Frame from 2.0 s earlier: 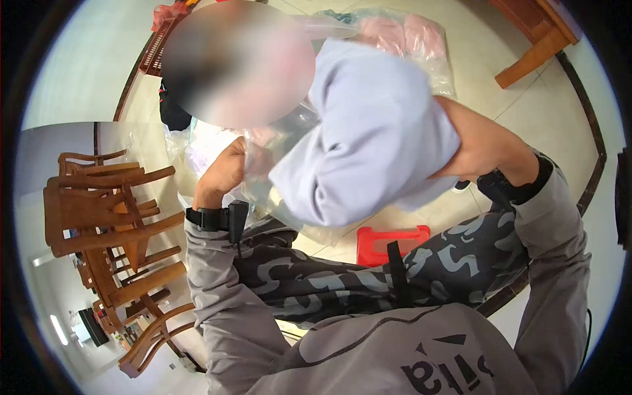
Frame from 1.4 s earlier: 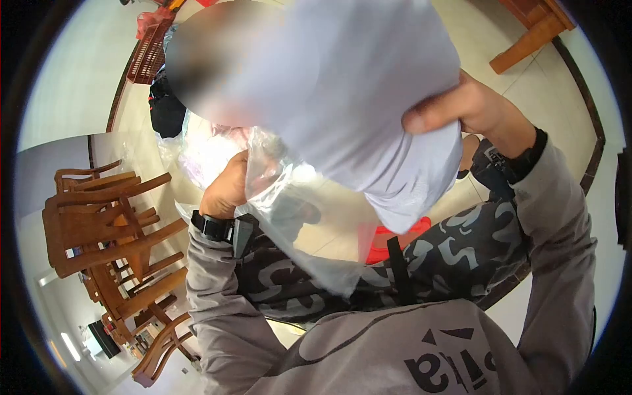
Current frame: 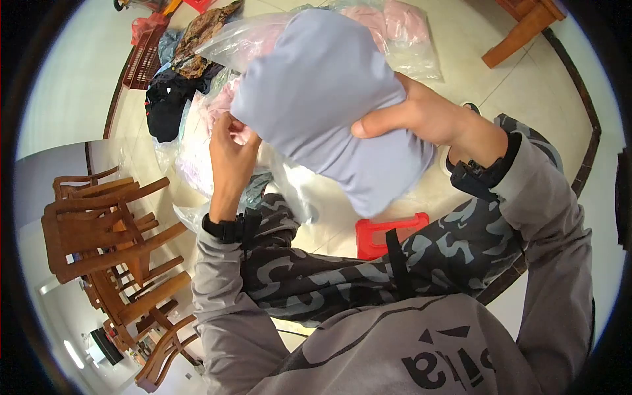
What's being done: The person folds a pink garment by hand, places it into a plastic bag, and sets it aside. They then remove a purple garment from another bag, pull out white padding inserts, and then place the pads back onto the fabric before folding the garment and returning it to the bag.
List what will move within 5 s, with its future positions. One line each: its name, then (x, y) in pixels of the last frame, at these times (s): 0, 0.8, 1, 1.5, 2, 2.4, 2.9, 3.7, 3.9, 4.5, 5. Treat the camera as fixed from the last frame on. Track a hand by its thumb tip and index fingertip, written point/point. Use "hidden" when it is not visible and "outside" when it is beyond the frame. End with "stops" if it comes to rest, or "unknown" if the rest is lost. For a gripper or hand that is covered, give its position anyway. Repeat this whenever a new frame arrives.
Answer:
folded light purple garment: (331, 109) (311, 200) (316, 173) (336, 134) (368, 122) (375, 115) (377, 112) (383, 89) (367, 104) (369, 109) (322, 127)
clear plastic zip bag: (286, 178) (353, 86) (362, 69) (347, 137) (331, 201) (319, 199) (323, 199) (323, 154) (321, 184) (325, 188) (294, 167)
left hand: (256, 131)/(246, 117) (323, 174)/(339, 154) (313, 165)/(334, 147) (289, 122)/(312, 116) (309, 141)/(330, 146) (318, 159)/(338, 153) (317, 155)/(337, 150) (316, 142)/(313, 148) (332, 149)/(319, 154) (332, 149)/(327, 145) (279, 130)/(272, 128)
right hand: (358, 131)/(339, 100) (362, 226)/(324, 174) (370, 207)/(334, 152) (385, 159)/(353, 140) (392, 122)/(361, 124) (398, 115)/(358, 118) (401, 107)/(362, 124) (411, 74)/(343, 92) (382, 118)/(337, 115) (390, 120)/(353, 109) (339, 155)/(338, 115)

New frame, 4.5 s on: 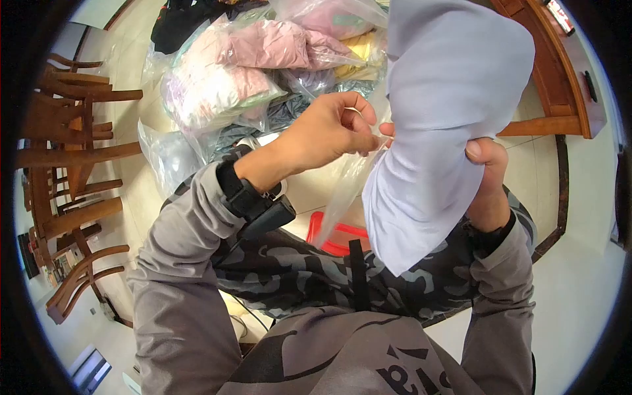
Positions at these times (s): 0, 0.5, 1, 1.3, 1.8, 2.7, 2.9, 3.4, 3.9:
folded light purple garment: (444, 123) (405, 113) (408, 93) (383, 97) (377, 128) (396, 95) (376, 90) (391, 72) (415, 79)
clear plastic zip bag: (354, 173) (315, 134) (327, 91) (319, 109) (342, 57) (397, 61) (387, 71) (380, 64) (420, 68)
left hand: (379, 137)/(371, 130) (321, 88)/(313, 82) (325, 70)/(309, 67) (331, 52)/(330, 48) (357, 67)/(359, 59) (373, 110)/(389, 85) (394, 128)/(410, 96) (395, 147)/(415, 92) (361, 106)/(357, 83)
right hand: (464, 145)/(422, 113) (420, 151)/(417, 111) (421, 119)/(439, 94) (410, 145)/(420, 98) (394, 145)/(394, 110) (400, 91)/(382, 94) (377, 120)/(383, 108) (385, 88)/(374, 89) (426, 71)/(401, 72)

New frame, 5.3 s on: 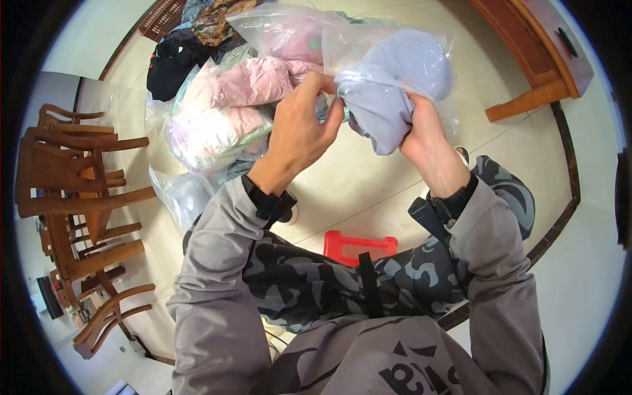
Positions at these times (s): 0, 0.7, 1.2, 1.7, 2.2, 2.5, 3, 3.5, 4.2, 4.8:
folded light purple garment: (393, 87) (402, 81) (404, 73) (407, 77) (378, 76) (359, 97) (360, 109) (360, 141) (357, 168) (374, 174)
clear plastic zip bag: (390, 74) (401, 71) (402, 60) (403, 79) (388, 80) (371, 96) (377, 111) (367, 137) (360, 166) (374, 174)
left hand: (339, 102)/(334, 90) (332, 99)/(324, 88) (328, 101)/(317, 104) (380, 174)/(368, 171) (377, 190)/(364, 184) (328, 114)/(321, 84) (350, 165)/(348, 118) (337, 153)/(343, 124) (320, 169)/(334, 158) (339, 178)/(336, 179)
right hand: (402, 81)/(390, 81) (413, 75)/(404, 76) (414, 69)/(398, 68) (420, 68)/(402, 68) (379, 88)/(388, 69) (364, 120)/(371, 93) (370, 152)/(374, 114) (384, 154)/(368, 124) (368, 185)/(363, 147) (396, 176)/(402, 168)

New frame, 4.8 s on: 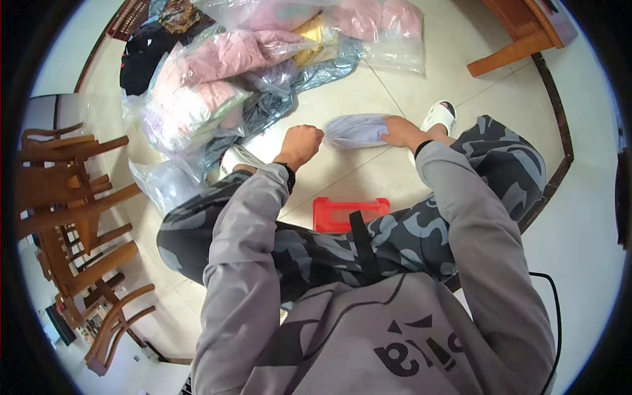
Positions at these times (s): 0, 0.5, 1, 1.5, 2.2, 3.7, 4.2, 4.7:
folded light purple garment: (357, 131) (351, 135) (340, 141) (355, 143) (361, 144) stops
clear plastic zip bag: (357, 131) (349, 135) (338, 141) (353, 143) (362, 142) stops
left hand: (320, 138)/(317, 140) (304, 140)/(302, 142) (307, 145)/(305, 144) (310, 149)/(310, 149) (312, 156)/(313, 155) (316, 156)/(316, 154) (319, 157)/(319, 155) (320, 157)/(322, 153)
right hand: (381, 133)/(387, 124) (387, 137)/(390, 137) (352, 150)/(349, 131) (337, 148)/(341, 146) (331, 151)/(333, 151) stops

